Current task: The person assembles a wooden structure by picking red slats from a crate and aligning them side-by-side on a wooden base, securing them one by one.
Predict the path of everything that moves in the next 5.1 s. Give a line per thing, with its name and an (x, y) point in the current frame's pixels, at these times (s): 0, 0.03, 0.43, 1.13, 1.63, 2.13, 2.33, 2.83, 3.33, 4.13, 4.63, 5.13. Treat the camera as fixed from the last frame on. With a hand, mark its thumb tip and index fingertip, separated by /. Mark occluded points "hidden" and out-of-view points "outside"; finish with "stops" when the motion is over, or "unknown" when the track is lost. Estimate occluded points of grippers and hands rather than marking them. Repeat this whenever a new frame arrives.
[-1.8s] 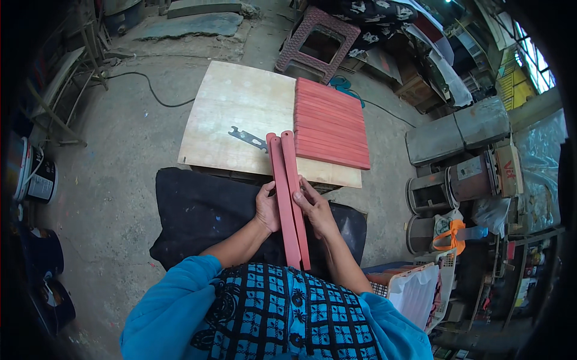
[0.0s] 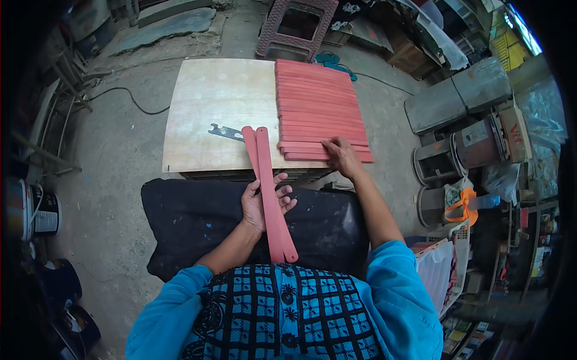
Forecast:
red rounded wooden slat: (268, 194) (267, 195) (269, 189) (237, 99) (225, 93) stops
red rounded wooden slat: (271, 196) (271, 197) (274, 193) (243, 101) (228, 97) (240, 103) stops
thick red wooden slat: (269, 187) (267, 188) (273, 197) (346, 172) (325, 168) stops
left hand: (257, 179)/(285, 176) (257, 179)/(284, 176) (264, 180)/(280, 178) (247, 101)/(240, 99) (234, 97)/(229, 86) (287, 170)/(287, 136) (288, 165)/(284, 131) (288, 147)/(280, 123) (279, 128)/(275, 115) (276, 87)/(272, 84) (278, 100)/(274, 93) (284, 142)/(277, 124)
right hand: (333, 164)/(326, 144) (332, 162)/(325, 143) (319, 157)/(321, 143) (379, 160)/(382, 157) (362, 164)/(364, 165) (359, 162)/(363, 165) (371, 160)/(370, 158) (379, 148)/(363, 138) (381, 142)/(364, 135) (373, 108)/(357, 107) (380, 116)/(369, 114) (375, 154)/(364, 147)

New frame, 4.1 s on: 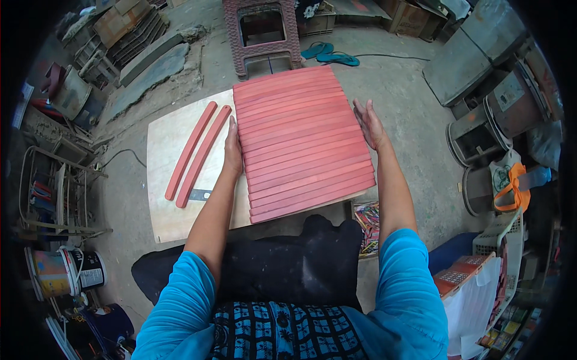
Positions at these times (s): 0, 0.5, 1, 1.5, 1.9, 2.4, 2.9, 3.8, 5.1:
thick red wooden slat: (315, 202) (315, 202) (315, 202) (315, 202) (315, 202) (315, 202) (315, 202) (315, 202) (368, 178)
left hand: (232, 125)/(235, 117) (234, 141)/(236, 129) (253, 191)/(243, 169) (257, 188)/(246, 168) (266, 213)/(254, 180) (267, 219)/(253, 181) (278, 223)/(262, 187) (273, 216)/(256, 182) (264, 216)/(243, 186)
right hand: (369, 100)/(353, 103) (382, 108)/(371, 106) (387, 164)/(373, 154) (374, 162)/(373, 155) (374, 162)/(373, 155) (341, 115)/(345, 102) (289, 76)/(297, 73) (391, 161)/(395, 149) (437, 190)/(430, 187)

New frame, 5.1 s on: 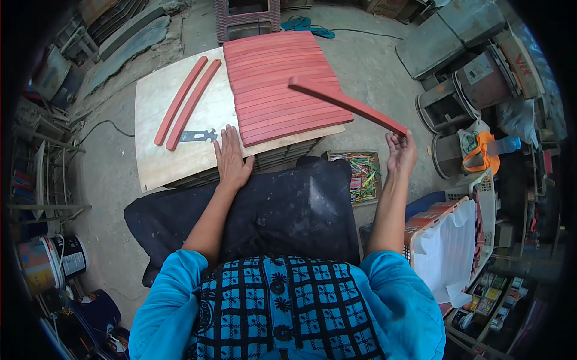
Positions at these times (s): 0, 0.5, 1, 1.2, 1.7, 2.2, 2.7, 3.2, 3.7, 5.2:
red rounded wooden slat: (178, 99) (178, 99) (178, 99) (178, 99) (178, 99) (178, 99) (178, 99) (178, 99) (178, 102) (223, 113)
red rounded wooden slat: (191, 103) (191, 103) (191, 103) (191, 103) (191, 103) (191, 103) (193, 102) (191, 48) (383, 102) (344, 94)
thick red wooden slat: (350, 103) (309, 135) (300, 136) (299, 137) (304, 135) stops
left hand: (251, 157)/(232, 127) (256, 155)/(233, 129) (252, 153)/(237, 131) (252, 154)/(236, 131) (250, 126)/(230, 109) (245, 126)/(230, 110) (251, 143)/(236, 121) (194, 116)/(187, 105) (182, 107)/(180, 89) (222, 112)/(215, 99)
right hand: (409, 131)/(402, 129) (367, 126)/(362, 128) (356, 121)/(354, 122) (355, 122)/(352, 120) (365, 103)/(346, 97) (349, 83)/(341, 79) (205, 94)/(196, 91) (231, 62)/(228, 48) (383, 106)/(382, 100) (345, 92)/(340, 86)

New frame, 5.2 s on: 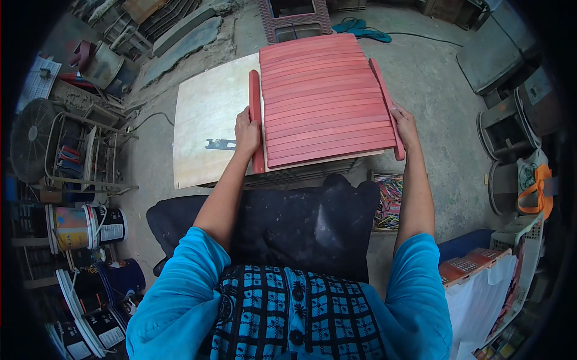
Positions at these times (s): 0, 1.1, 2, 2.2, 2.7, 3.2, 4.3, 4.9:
red rounded wooden slat: (256, 121) (260, 122) (258, 118) (255, 106) (259, 91) (260, 91) (217, 118) (196, 120)
red rounded wooden slat: (389, 108) (389, 110) (396, 107) (396, 96) (381, 76) (379, 72) (225, 118) (208, 125)
left hand: (255, 121)/(251, 107) (262, 124)/(257, 108) (258, 123)/(258, 104) (255, 110)/(252, 92) (259, 93)/(257, 78) (260, 93)/(257, 78) (218, 103)/(220, 91) (254, 134)/(249, 102)
right hand: (391, 106)/(388, 98) (391, 107)/(387, 101) (398, 105)/(395, 99) (397, 93)/(394, 88) (381, 73)/(378, 70) (381, 70)/(378, 66) (218, 122)/(223, 116) (388, 155)/(404, 138)

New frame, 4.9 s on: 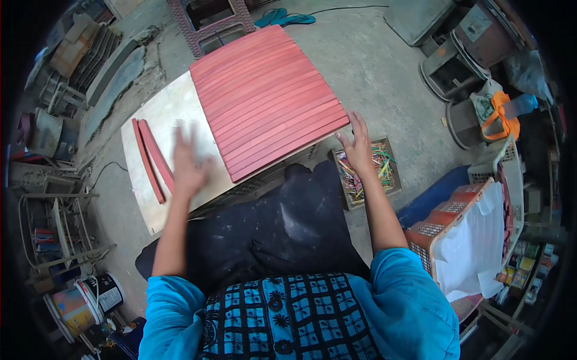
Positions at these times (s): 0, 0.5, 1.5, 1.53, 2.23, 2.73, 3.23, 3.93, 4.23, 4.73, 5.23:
flat metal wrench: (181, 177) (181, 177) (181, 177) (181, 177) (181, 177) (181, 177) (190, 166) (185, 148) (279, 99) (338, 124) (338, 134)
thin metal pin: hidden hidden hidden hidden hidden hidden (146, 207) (147, 206) (173, 187) (274, 137) (284, 139)
left hand: (205, 156)/(190, 125) (246, 175)/(240, 142) (248, 175)/(236, 144) (248, 175)/(236, 144) (248, 176)/(235, 144) (252, 189)/(248, 163) (137, 213)/(142, 207) (140, 207)/(147, 202) (168, 190)/(174, 185) (277, 138)/(279, 139) (289, 141)/(288, 140)
right hand: (342, 131)/(352, 110) (345, 123)/(350, 105) (353, 154)/(356, 157) (353, 153)/(357, 157) (374, 164)/(375, 165) (318, 173)/(315, 170) (201, 171)/(199, 161) (194, 141)/(200, 138) (285, 109)/(285, 114) (341, 130)/(335, 131) (343, 136)/(337, 139)

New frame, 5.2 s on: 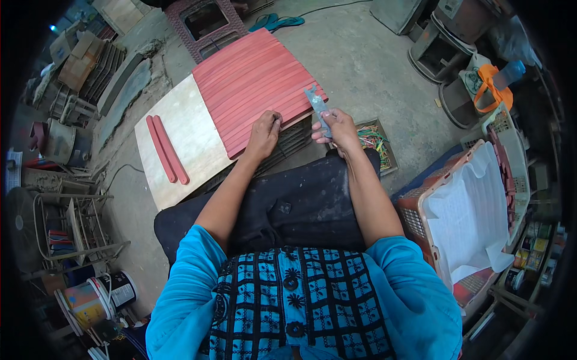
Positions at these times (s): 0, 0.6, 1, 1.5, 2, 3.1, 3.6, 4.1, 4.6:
red rounded wooden slat: (160, 149) (160, 149) (160, 149) (160, 149) (160, 149) (160, 144) (179, 144) (180, 149) (171, 154)
red rounded wooden slat: (170, 150) (170, 150) (170, 150) (170, 150) (170, 150) (170, 145) (178, 158) (177, 164) (167, 169)
flat metal wrench: (320, 110) (301, 104) (284, 90) (299, 95) (321, 77) (330, 63) (292, 80) (236, 97) (254, 105)
left hand: (279, 120)/(279, 120) (282, 122)/(280, 120) (284, 123)/(283, 119) (286, 123)/(285, 116) (286, 123)/(284, 117) (184, 154)/(162, 149) (167, 175)/(156, 160) (141, 178)/(145, 180) (141, 173)/(150, 172)
right hand: (324, 111)/(320, 115) (318, 117)/(315, 122) (312, 101)/(311, 108) (324, 96)/(322, 103) (315, 95)/(317, 103) (343, 77)/(339, 78) (307, 81)/(306, 84) (229, 102)/(229, 90) (193, 159)/(191, 141)

